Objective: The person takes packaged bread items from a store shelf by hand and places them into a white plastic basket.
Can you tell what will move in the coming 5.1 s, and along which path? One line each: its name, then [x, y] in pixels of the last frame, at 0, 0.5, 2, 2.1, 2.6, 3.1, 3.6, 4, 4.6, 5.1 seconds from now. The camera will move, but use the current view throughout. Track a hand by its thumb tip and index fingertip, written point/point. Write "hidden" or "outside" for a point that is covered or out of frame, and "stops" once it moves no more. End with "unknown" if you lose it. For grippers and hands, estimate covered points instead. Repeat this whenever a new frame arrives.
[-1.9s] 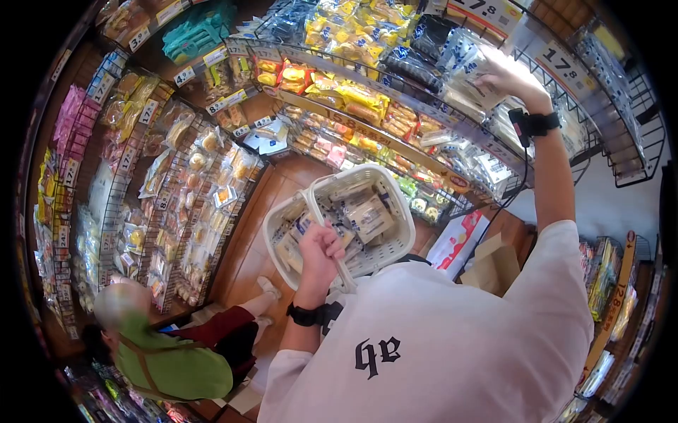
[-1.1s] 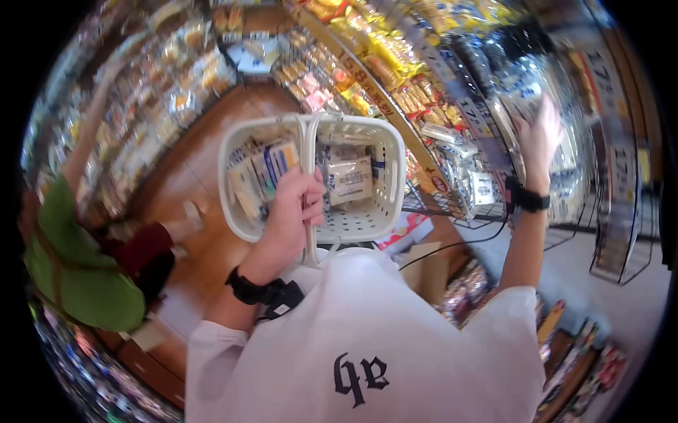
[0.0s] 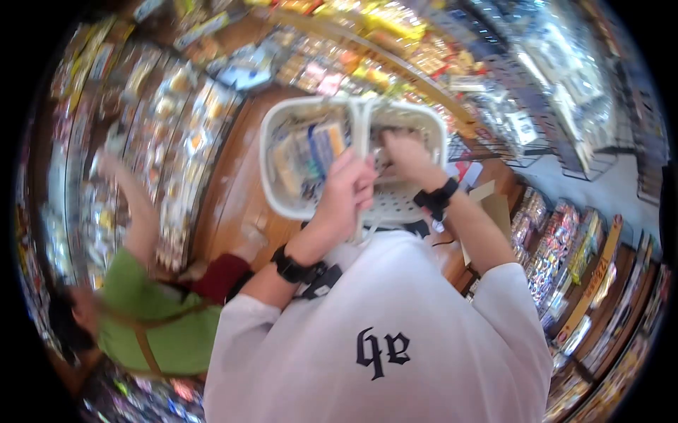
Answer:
white plastic basket: [355, 161] [410, 147] [476, 169] [490, 173] [497, 178] [490, 173] [490, 172] [486, 173] [470, 169] [445, 142]
white bread packet with blue trim: [388, 153] [570, 133] [581, 89] stops
white bread packet with blue and green label: hidden [440, 138] [450, 157] [431, 149] [471, 157] [612, 168] [601, 136] [605, 135] [605, 135] [597, 127]
left hand: [364, 169]/[369, 163] [384, 156]/[387, 148] [464, 165]/[466, 160] [478, 167]/[481, 162] [480, 168]/[483, 165] [471, 164]/[471, 162] [468, 166]/[471, 160] [467, 169]/[469, 162] [457, 164]/[457, 156] [436, 159]/[434, 149]
right hand: [388, 169]/[386, 140] [585, 152]/[592, 135] [465, 190]/[449, 170] [433, 180]/[427, 151] [480, 171]/[477, 148] [622, 183]/[626, 180] [600, 151]/[605, 144] [597, 108]/[620, 101] [567, 76]/[579, 51] [594, 141]/[612, 123]

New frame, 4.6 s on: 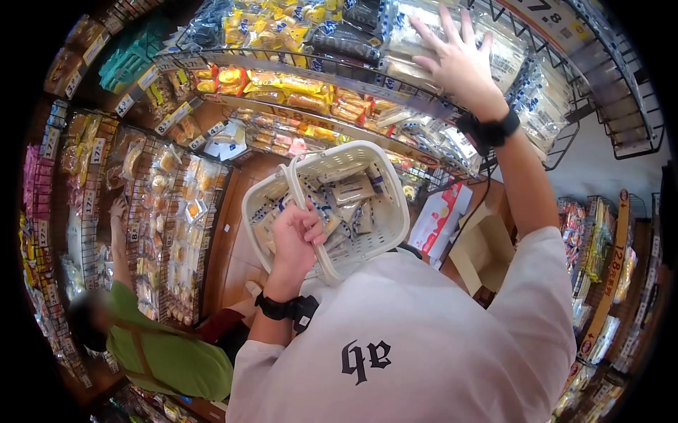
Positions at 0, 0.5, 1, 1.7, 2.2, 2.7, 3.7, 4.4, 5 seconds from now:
white plastic basket: [326, 211] [306, 191] [289, 187] [225, 170] [220, 160] [233, 157] [281, 166] [286, 179] [270, 167]
white bread packet with blue and green label: [543, 97] [536, 100] [539, 112] stops
bunch of sandwich bread packets: hidden [322, 168] [304, 171] [307, 166] [267, 147] [460, 65] [553, 100] [547, 85] [382, 121]
left hand: [305, 211]/[308, 203] [295, 210]/[298, 201] [287, 197]/[297, 192] [232, 171]/[246, 169] [212, 168]/[224, 163] [213, 172]/[227, 166] [216, 173]/[229, 168] [218, 179]/[233, 176] [226, 161]/[241, 165]
right hand: [425, 59]/[423, 19] [528, 117]/[540, 81] [506, 104]/[513, 89] [302, 183]/[292, 152] [277, 164]/[275, 140] [473, 93]/[456, 70] [562, 121]/[561, 100] [570, 94]/[547, 85] [403, 122]/[390, 114]

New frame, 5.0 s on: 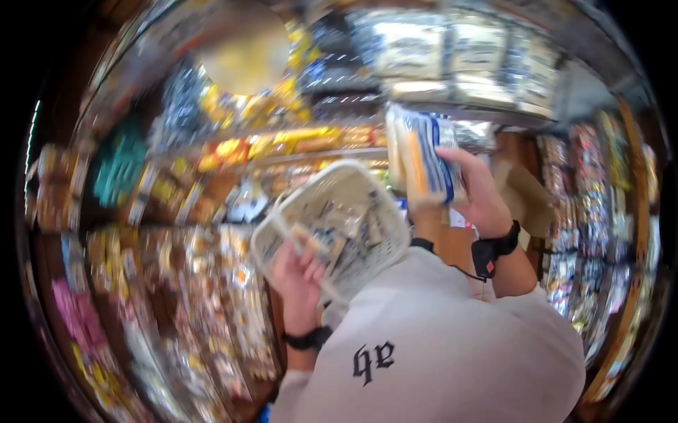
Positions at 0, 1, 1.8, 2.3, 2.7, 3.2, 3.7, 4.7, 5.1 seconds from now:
white plastic basket: [331, 231] [303, 238] [296, 238] [302, 248] [285, 257] [287, 246] [302, 238] [305, 217] [311, 211]
bunch of sandwich bread packets: [423, 157] [318, 223] [314, 256] [338, 258] [315, 242] [352, 236] [401, 261] [526, 15] hidden
left hand: [286, 241]/[303, 240] [293, 236]/[306, 227] [300, 249]/[307, 232] [314, 253]/[316, 236] [301, 251]/[300, 230] [264, 243]/[297, 241] [253, 238]/[291, 238] [265, 245]/[291, 238] [265, 243]/[291, 236]
right hand: [443, 152]/[426, 146] [320, 215]/[318, 198] [334, 261]/[317, 271] [322, 232]/[333, 228] [336, 222]/[332, 203] [360, 235]/[349, 219] [411, 253]/[403, 240] [539, 19]/[530, 18] outside/[522, 1]

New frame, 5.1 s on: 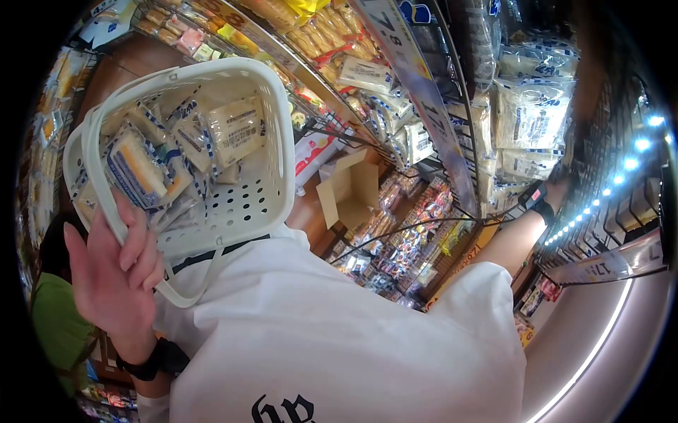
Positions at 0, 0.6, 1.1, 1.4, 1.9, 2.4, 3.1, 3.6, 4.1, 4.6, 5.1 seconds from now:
white plastic basket: [185, 161] [186, 159] [187, 162] [188, 162] [177, 178] [173, 198] [178, 258] [155, 294] [134, 283] [143, 302] [157, 289]
bunch of sandwich bread packets: [236, 129] [239, 127] [241, 131] [240, 131] [239, 141] [235, 162] [249, 146] [239, 108] [209, 119] [258, 305] [226, 294]
left hand: [65, 220]/[124, 213] [78, 213]/[121, 209] [92, 224]/[125, 211] [93, 228]/[127, 211] [99, 229]/[130, 220] [104, 237]/[138, 231] [147, 269]/[182, 260] [167, 306]/[183, 294] [128, 283]/[146, 275] [211, 335]/[173, 243] [188, 290]/[179, 233]
right hand: [568, 168]/[562, 163] [573, 163]/[564, 154] [583, 149]/[574, 132] [577, 144]/[565, 138] [574, 152]/[563, 143] [570, 185]/[568, 172] [249, 162]/[233, 140] [217, 102]/[231, 90] [212, 157]/[226, 129] [279, 332]/[250, 252] [263, 360]/[250, 395]

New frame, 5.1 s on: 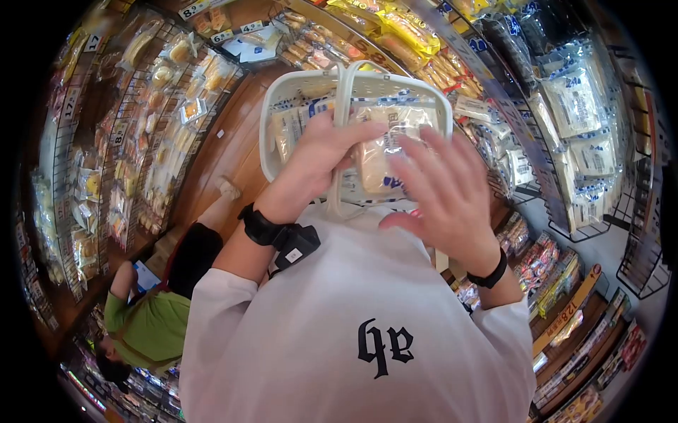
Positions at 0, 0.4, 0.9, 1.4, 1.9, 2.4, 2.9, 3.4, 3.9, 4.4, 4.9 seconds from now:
white plastic basket: [355, 134] [378, 134] [357, 121] [360, 109] [367, 105] [364, 107] [362, 102] [369, 103] [372, 109] stops
bunch of sandwich bread packets: [394, 148] [453, 146] [613, 175] [623, 140] [622, 127] [624, 122] [614, 100] [618, 109] [622, 103] [620, 98] [621, 107]
left hand: [383, 123]/[380, 114] [355, 94]/[377, 119] [318, 103]/[347, 114] [319, 102]/[345, 109] [322, 100]/[343, 106] [319, 103]/[339, 108] [320, 102]/[339, 104] [324, 100]/[342, 103] [322, 105]/[341, 107] stops
right hand: [402, 194]/[408, 141] [475, 171]/[481, 150] [605, 187]/[617, 186] [618, 148]/[633, 146] [616, 140]/[631, 130] [622, 136]/[621, 112] [614, 115]/[615, 100] [628, 128]/[625, 121] [637, 119]/[632, 115] [630, 112]/[624, 104] [629, 146]/[628, 132]

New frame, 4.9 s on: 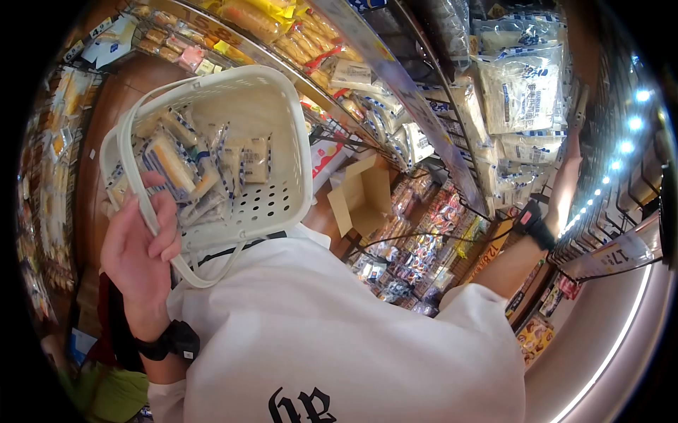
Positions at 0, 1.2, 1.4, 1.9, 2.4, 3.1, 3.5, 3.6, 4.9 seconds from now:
white plastic basket: [209, 159] [172, 240] [182, 254] [167, 269] [170, 295] [210, 216] [168, 203] [165, 201] [168, 179]
bunch of sandwich bread packets: hidden [203, 178] [206, 177] [214, 216] [174, 320] [513, 227] [562, 154] [569, 150] [571, 109]
left hand: [129, 196]/[158, 176] [155, 248]/[169, 249] [170, 263]/[185, 260] [133, 271]/[157, 271] [111, 374]/[160, 230] [78, 290]/[167, 228] [81, 247]/[149, 208] [81, 247]/[146, 207] [107, 219]/[145, 182]
right hand: [582, 156]/[577, 130] [209, 183]/[214, 176] [179, 174]/[195, 179] [227, 230]/[227, 200] [236, 336]/[211, 357] [504, 240]/[539, 234] [550, 184]/[567, 173] [556, 171]/[575, 162] [581, 133]/[561, 124]

